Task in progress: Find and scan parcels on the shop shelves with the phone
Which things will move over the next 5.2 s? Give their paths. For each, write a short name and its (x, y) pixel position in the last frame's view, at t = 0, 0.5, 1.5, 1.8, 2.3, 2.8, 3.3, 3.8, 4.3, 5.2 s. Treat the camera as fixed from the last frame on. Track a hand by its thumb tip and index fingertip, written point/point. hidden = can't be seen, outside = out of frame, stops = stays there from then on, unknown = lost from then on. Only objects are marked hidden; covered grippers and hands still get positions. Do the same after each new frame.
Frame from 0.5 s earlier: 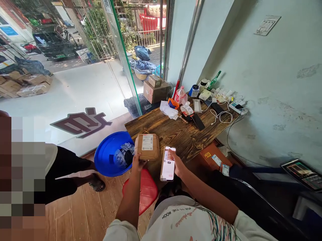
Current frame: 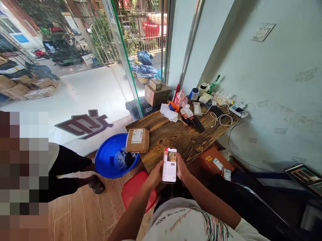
smartphone: (170, 165) (187, 167) (196, 184) (192, 209) outside hidden hidden hidden hidden hidden
left hand: (161, 160)/(166, 159) (184, 174)/(177, 159) (202, 198)/(181, 184) (200, 231)/(175, 208) unknown
right hand: (173, 152)/(168, 157) (193, 154)/(184, 158) (202, 184)/(190, 178) (199, 208)/(186, 202) outside unknown

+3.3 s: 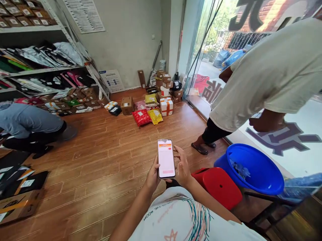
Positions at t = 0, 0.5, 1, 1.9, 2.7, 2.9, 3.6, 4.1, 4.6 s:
smartphone: (166, 159) (150, 119) (119, 107) (83, 97) (71, 88) (65, 88) (50, 82) (56, 75) (56, 72)
left hand: (162, 164)/(160, 151) (149, 121)/(145, 118) (118, 109)/(117, 109) (80, 98)/(82, 99) unknown
right hand: (180, 162)/(176, 148) (154, 114)/(153, 110) (120, 103)/(119, 101) (82, 94)/(82, 94) (69, 84)/(71, 86) (64, 83)/(64, 84) (50, 81)/(50, 81) (56, 74)/(57, 75) (57, 71)/(57, 72)

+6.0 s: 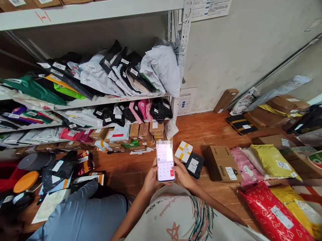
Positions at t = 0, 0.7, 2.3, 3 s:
smartphone: (166, 162) (172, 156) (131, 181) (89, 167)
left hand: (160, 167)/(164, 158) (168, 162)/(165, 150) (126, 187)/(126, 173) (82, 178)/(87, 164)
right hand: (172, 168)/(167, 159) (179, 159)/(173, 155) unknown

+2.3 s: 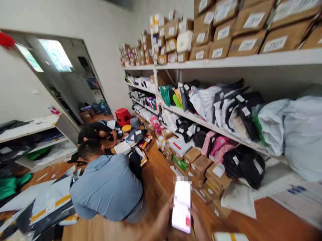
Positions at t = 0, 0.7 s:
smartphone: (182, 206) (166, 157)
left hand: (176, 204)/(181, 192) (160, 161)/(164, 153)

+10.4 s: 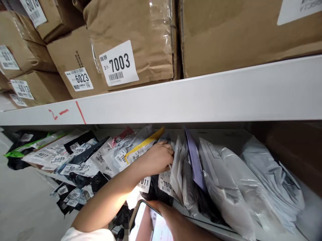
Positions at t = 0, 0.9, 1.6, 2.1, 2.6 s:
smartphone: (150, 226) (148, 220) (151, 209) (157, 211) (170, 225)
black plastic mailer labeled 7011: (150, 183) (149, 169) (160, 165) (156, 163) (160, 177)
left hand: (169, 166)/(166, 166) (141, 187)/(134, 180) (149, 176)/(150, 172) (141, 166)/(141, 157) (177, 149)/(174, 151)
right hand: outside/(146, 203) (150, 212)/(146, 210) (159, 199)/(159, 181) (159, 195)/(155, 189) (168, 207)/(153, 200)

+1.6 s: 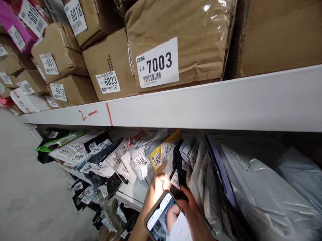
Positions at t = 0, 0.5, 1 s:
smartphone: (169, 221) (176, 225) outside
black plastic mailer labeled 7011: (178, 171) (175, 170) (179, 186)
left hand: (165, 183)/(167, 178) (159, 172)/(158, 162) (198, 156)/(194, 157)
right hand: (177, 211)/(176, 190) (178, 206)/(172, 198) (193, 224)/(172, 212)

